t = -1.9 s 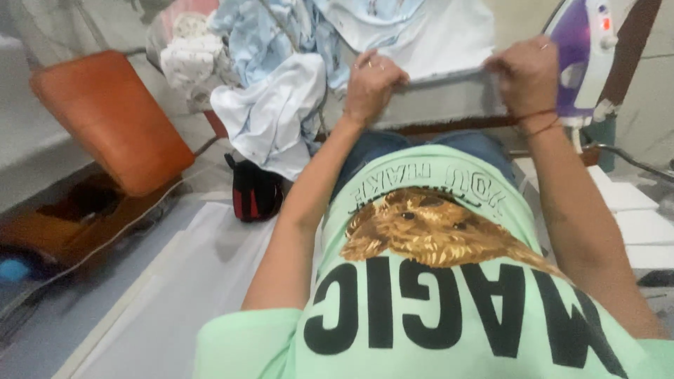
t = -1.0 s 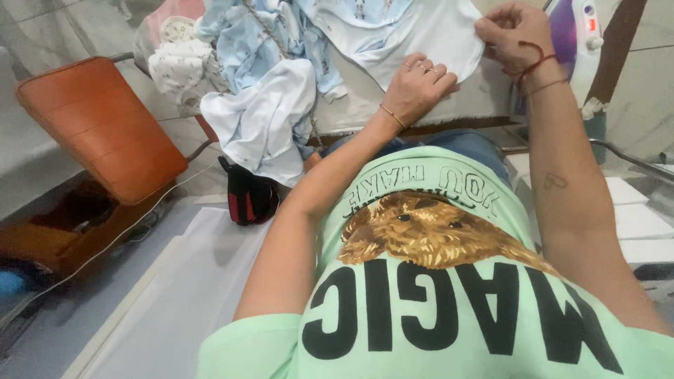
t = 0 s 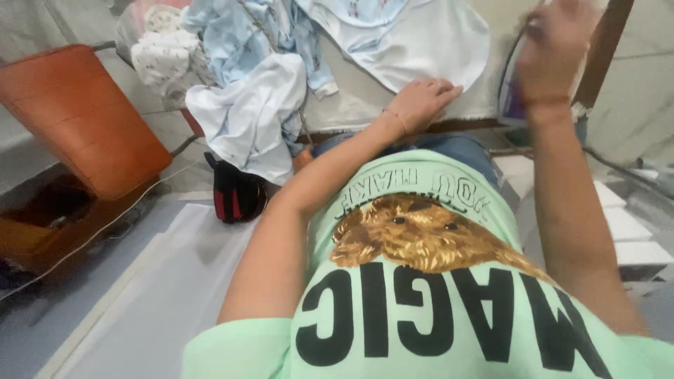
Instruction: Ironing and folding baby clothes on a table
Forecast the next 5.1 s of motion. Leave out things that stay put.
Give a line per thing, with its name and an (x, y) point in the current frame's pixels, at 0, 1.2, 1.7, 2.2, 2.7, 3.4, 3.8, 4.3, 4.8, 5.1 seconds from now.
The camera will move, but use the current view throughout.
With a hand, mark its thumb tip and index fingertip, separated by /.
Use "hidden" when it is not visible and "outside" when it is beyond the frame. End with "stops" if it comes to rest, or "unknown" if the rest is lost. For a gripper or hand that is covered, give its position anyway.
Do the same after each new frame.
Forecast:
purple and white iron: (537, 58) (455, 45) (456, 56) (416, 75) (455, 44) (473, 84) (496, 77) (493, 89) (491, 71) (476, 82)
light blue printed baby bodysuit: (405, 32) (406, 68) (403, 67) (399, 50) (402, 59) (405, 55) (401, 66) (414, 71) (398, 67) (401, 61)
left hand: (446, 106)/(461, 88) (370, 80)/(362, 91) (371, 77)/(364, 85) (351, 58)/(344, 61) (341, 55)/(332, 59) (340, 57)/(331, 61) (352, 70)/(346, 73) (393, 105)/(391, 112) (353, 78)/(344, 83) (357, 66)/(347, 81)
right hand: (523, 35)/(535, 19) (461, 48)/(477, 30) (460, 59)/(468, 36) (394, 93)/(390, 68) (446, 54)/(460, 32) (444, 114)/(424, 94) (475, 103)/(469, 71) (474, 129)/(457, 98) (475, 94)/(474, 58) (458, 118)/(443, 88)

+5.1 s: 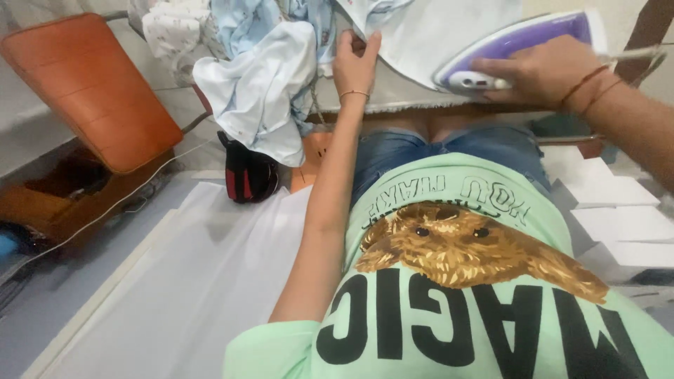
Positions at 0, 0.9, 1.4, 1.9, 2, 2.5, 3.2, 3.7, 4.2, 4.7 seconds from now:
purple and white iron: (516, 48) (510, 51) (444, 34) (487, 5) (474, 5) (455, 27) (599, 12) (635, 31) stops
light blue printed baby bodysuit: (427, 29) (425, 20) (415, 1) (421, 25) (397, 21) (385, 10) (443, 11) (495, 97) (443, 25) (451, 20)
left hand: (376, 35)/(364, 52) (354, 27)/(348, 27) (354, 23)/(349, 25) (345, 27)/(343, 29) (346, 25)/(343, 27) (350, 26)/(341, 26) (371, 21)/(358, 27) (399, 135)/(386, 128) outside (360, 23)/(352, 29)
right hand: (488, 97)/(473, 63) (476, 83)/(471, 47) (409, 64)/(405, 30) (474, 23)/outside (449, 41)/(441, 3) (422, 63)/(418, 27) outside unknown

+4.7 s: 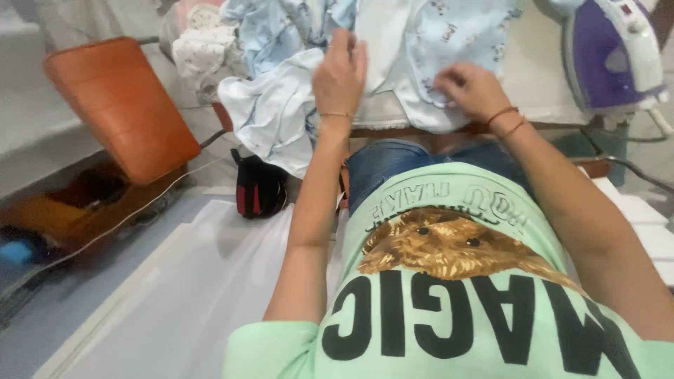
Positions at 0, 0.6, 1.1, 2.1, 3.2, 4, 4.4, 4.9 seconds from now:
light blue printed baby bodysuit: (448, 44) (450, 46) (452, 28) (471, 29) (469, 42) (460, 35) (453, 28) (445, 9)
left hand: (367, 45)/(360, 50) outside outside outside (504, 9)/outside outside outside outside
right hand: (438, 85)/(437, 84) (501, 44)/(501, 55) (510, 18)/(517, 13) (511, 25)/(532, 5) (520, 15)/(515, 3) (508, 14)/(520, 14) (508, 9)/(515, 11) outside

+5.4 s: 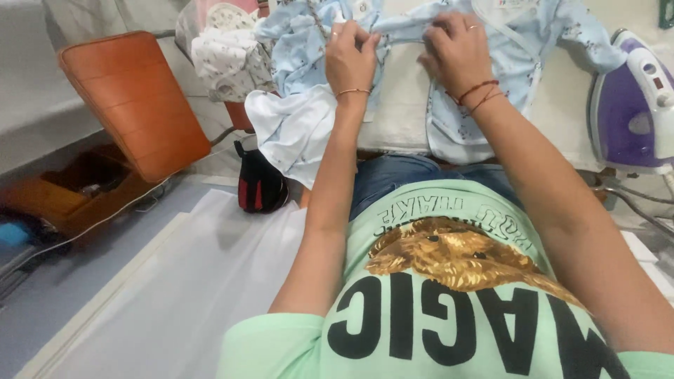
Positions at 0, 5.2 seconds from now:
light blue printed baby bodysuit: (500, 63) (492, 81)
left hand: (377, 35)/(365, 44) (404, 78)/(406, 72)

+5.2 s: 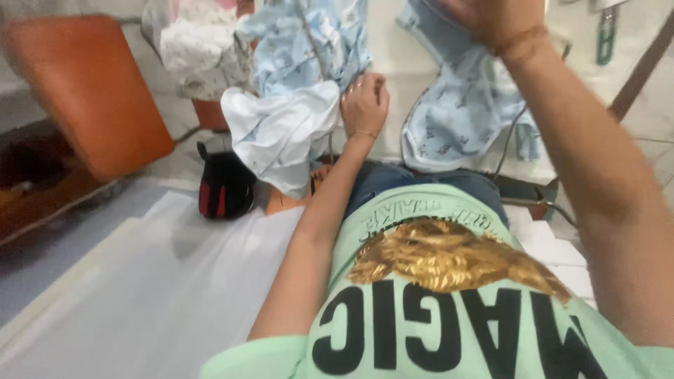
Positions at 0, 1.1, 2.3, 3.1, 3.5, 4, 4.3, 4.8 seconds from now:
light blue printed baby bodysuit: (463, 100) (453, 96) (441, 109) (440, 105) (440, 103) (434, 104) (436, 102) (436, 97)
left hand: (383, 90)/(385, 84) (404, 105)/(422, 100) (422, 110)/(422, 112) (406, 137)/(407, 132) (414, 121)/(410, 116) stops

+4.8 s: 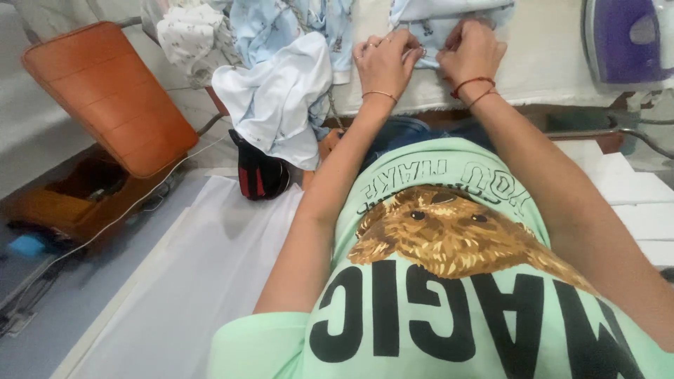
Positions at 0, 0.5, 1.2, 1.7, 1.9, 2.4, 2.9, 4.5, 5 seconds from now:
light blue printed baby bodysuit: (444, 19) outside outside outside outside outside outside outside hidden
left hand: (420, 51)/(411, 51) (416, 50)/(409, 50) (418, 15)/(424, 8) unknown
right hand: (445, 54)/(449, 46) (423, 48)/(427, 45) outside unknown

